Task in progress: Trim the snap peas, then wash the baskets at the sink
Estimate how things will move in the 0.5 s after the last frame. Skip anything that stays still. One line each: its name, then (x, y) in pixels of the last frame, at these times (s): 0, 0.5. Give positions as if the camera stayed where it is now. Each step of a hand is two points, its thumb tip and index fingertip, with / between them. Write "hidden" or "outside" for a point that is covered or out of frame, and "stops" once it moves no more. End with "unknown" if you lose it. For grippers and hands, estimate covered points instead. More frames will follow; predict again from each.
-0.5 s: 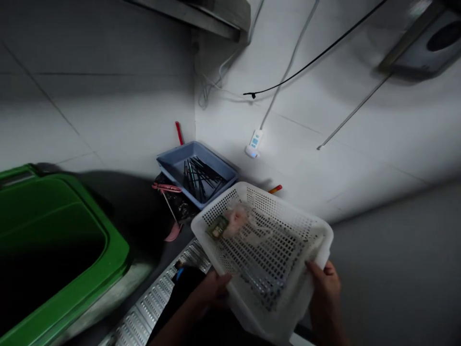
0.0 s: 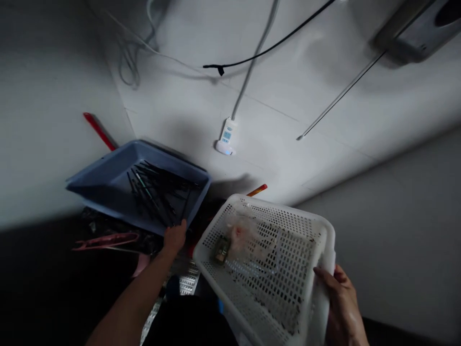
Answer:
white perforated plastic basket: (265, 264) (231, 223)
blue plastic tub of chopsticks: (143, 187) (141, 156)
left hand: (183, 231)/(185, 221) (143, 148)/(142, 146)
right hand: (312, 263)/(317, 260) (274, 215)/(283, 215)

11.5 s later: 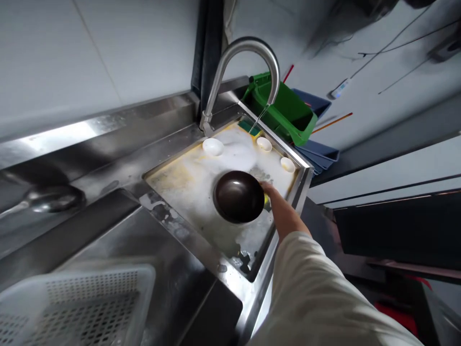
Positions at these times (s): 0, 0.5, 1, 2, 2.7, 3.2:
yellow scouring sponge: hidden (184, 267) outside (128, 290) (134, 289) (72, 312)

